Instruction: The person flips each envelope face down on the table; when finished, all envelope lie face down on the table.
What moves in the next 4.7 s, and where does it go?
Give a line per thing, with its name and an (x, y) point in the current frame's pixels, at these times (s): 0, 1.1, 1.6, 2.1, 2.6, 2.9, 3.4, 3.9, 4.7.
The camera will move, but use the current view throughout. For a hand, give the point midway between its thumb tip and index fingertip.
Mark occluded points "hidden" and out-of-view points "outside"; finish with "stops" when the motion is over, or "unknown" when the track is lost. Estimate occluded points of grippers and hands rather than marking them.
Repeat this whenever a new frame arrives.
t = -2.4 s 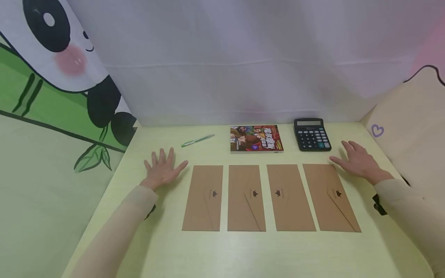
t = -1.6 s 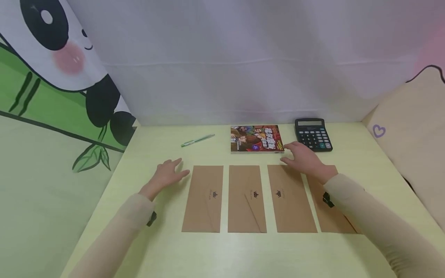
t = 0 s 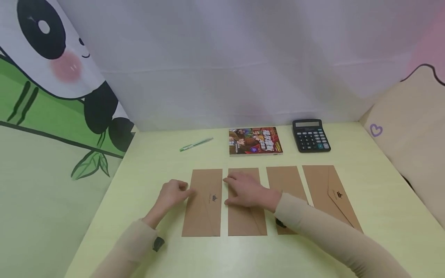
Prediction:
left hand: (184, 187) (186, 199) (187, 200) (186, 200) (185, 197) (184, 195) (184, 188) (190, 184) (200, 183)
right hand: (218, 189) (216, 197) (216, 197) (215, 197) (215, 198) (215, 197) (213, 195) (207, 192) (201, 184)

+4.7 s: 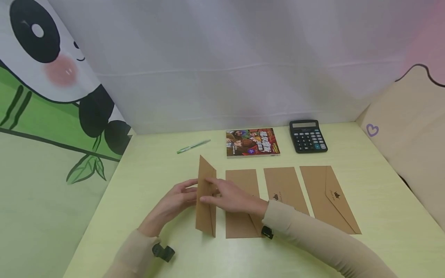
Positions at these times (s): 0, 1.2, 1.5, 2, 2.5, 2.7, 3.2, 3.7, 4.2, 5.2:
left hand: (197, 186) (195, 186) (195, 189) (188, 193) (187, 195) (187, 196) (186, 203) (187, 192) (203, 192) (219, 203)
right hand: (197, 186) (204, 179) (206, 183) (211, 190) (213, 200) (213, 202) (214, 202) (215, 191) (224, 193) (251, 189)

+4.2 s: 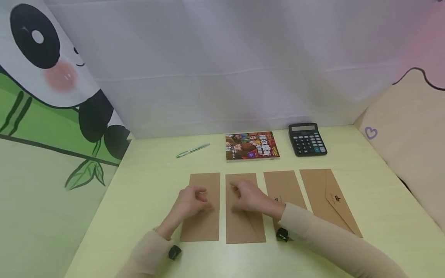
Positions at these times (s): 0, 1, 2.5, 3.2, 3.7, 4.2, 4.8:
left hand: (203, 196) (219, 207) (220, 209) (223, 208) (230, 199) (236, 196) (239, 189)
right hand: (224, 196) (251, 193) (250, 193) (253, 193) (254, 185) (247, 188) (239, 193)

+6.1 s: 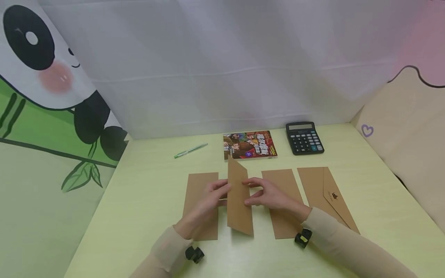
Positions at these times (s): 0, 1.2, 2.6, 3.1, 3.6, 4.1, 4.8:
left hand: (227, 183) (219, 199) (221, 205) (222, 204) (234, 193) (253, 192) (261, 206)
right hand: (237, 191) (242, 197) (242, 197) (244, 196) (255, 192) (277, 188) (285, 191)

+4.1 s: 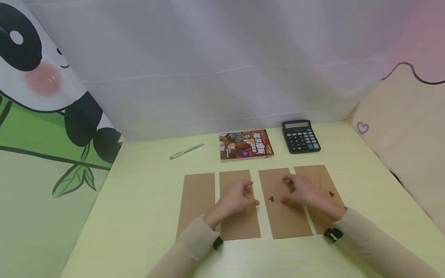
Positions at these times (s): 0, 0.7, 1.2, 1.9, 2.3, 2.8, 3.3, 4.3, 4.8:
brown paper envelope: (284, 202) (284, 202) (284, 202) (284, 202) (284, 201) (287, 198) (287, 195) (279, 191) (278, 191)
left hand: (250, 192) (259, 206) (256, 207) (257, 206) (257, 206) (265, 206) (272, 196) (273, 178) (270, 176)
right hand: (274, 188) (282, 191) (284, 190) (285, 190) (287, 188) (289, 180) (285, 178) (273, 186) (272, 184)

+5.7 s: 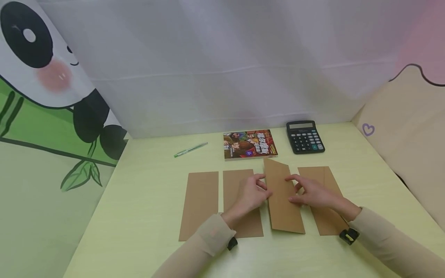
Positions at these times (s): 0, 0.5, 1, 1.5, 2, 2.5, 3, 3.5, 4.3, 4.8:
left hand: (263, 183) (261, 186) (259, 197) (260, 204) (261, 204) (262, 204) (262, 204) (283, 193) (298, 191) (300, 199)
right hand: (279, 189) (279, 191) (279, 190) (279, 192) (279, 192) (279, 192) (286, 188) (306, 185) (322, 185) (328, 188)

